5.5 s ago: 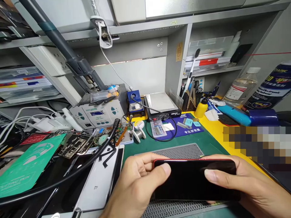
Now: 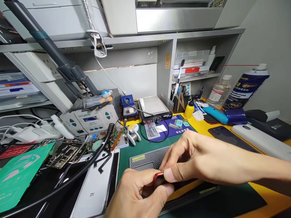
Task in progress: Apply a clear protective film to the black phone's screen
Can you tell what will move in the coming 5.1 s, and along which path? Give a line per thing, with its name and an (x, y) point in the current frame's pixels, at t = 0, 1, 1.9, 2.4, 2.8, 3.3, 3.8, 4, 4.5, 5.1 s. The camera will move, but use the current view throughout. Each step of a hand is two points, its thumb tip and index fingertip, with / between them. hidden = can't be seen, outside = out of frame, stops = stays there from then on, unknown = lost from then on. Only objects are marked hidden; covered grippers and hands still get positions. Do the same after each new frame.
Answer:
black phone with red frame: (189, 187) (192, 181) (194, 182) (195, 185) (197, 188) (201, 194) (203, 195) (199, 196) (200, 192) (193, 177)
left hand: (176, 182)/(171, 208) (170, 184)/(167, 204) (178, 187)/(178, 204) (180, 187)/(178, 203) (177, 190)/(172, 205) (181, 191)/(165, 206) (184, 190)/(179, 205) (179, 187)/(163, 203) (181, 191)/(186, 188) (179, 181)/(181, 172)
right hand: (165, 182)/(169, 187) (166, 181)/(167, 179) (168, 179)/(176, 181) (171, 178)/(173, 179) (167, 180)/(178, 179) (169, 177)/(178, 177) (174, 178)/(179, 182) (166, 189)/(173, 179) (174, 153)/(183, 175) (208, 179)/(189, 161)

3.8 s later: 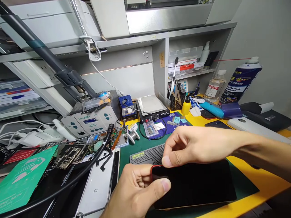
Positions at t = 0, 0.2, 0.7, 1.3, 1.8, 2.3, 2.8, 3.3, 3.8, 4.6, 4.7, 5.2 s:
black phone with red frame: (193, 183) (190, 185) (190, 181) (186, 169) (185, 176) (181, 173) (181, 172) (183, 174) (182, 179) (183, 181) stops
left hand: (176, 180)/(173, 194) (173, 178)/(159, 194) (172, 180)/(179, 179) (171, 171)/(175, 165) (177, 162)/(166, 168) (164, 156)/(166, 162) (170, 153)/(168, 160) (162, 151)/(162, 163) (175, 171)/(172, 168) (174, 179)/(173, 171) (173, 175)/(171, 172) (170, 168)/(169, 175)
right hand: (167, 170)/(173, 173) (160, 180)/(168, 172) (167, 148)/(177, 167) (200, 169)/(184, 155) (195, 176)/(182, 162) (191, 170)/(177, 155) (194, 163)/(176, 150) (194, 169)/(178, 152) (193, 170)/(177, 156) (194, 169)/(177, 158) stops

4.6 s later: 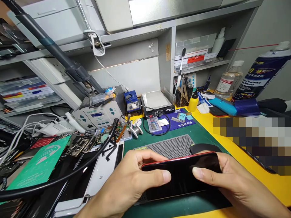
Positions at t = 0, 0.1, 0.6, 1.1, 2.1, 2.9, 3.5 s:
left hand: (173, 174)/(172, 166) (172, 171)/(171, 167) (169, 164)/(169, 170) (171, 172)/(168, 167) (171, 168)/(166, 167) (177, 180)/(181, 178) (178, 181)/(181, 195)
right hand: (195, 166)/(178, 155) (194, 166)/(178, 155) (194, 166)/(178, 157) (193, 169)/(180, 161) (192, 169)/(178, 152) (205, 174)/(183, 152) (171, 173)/(172, 178)

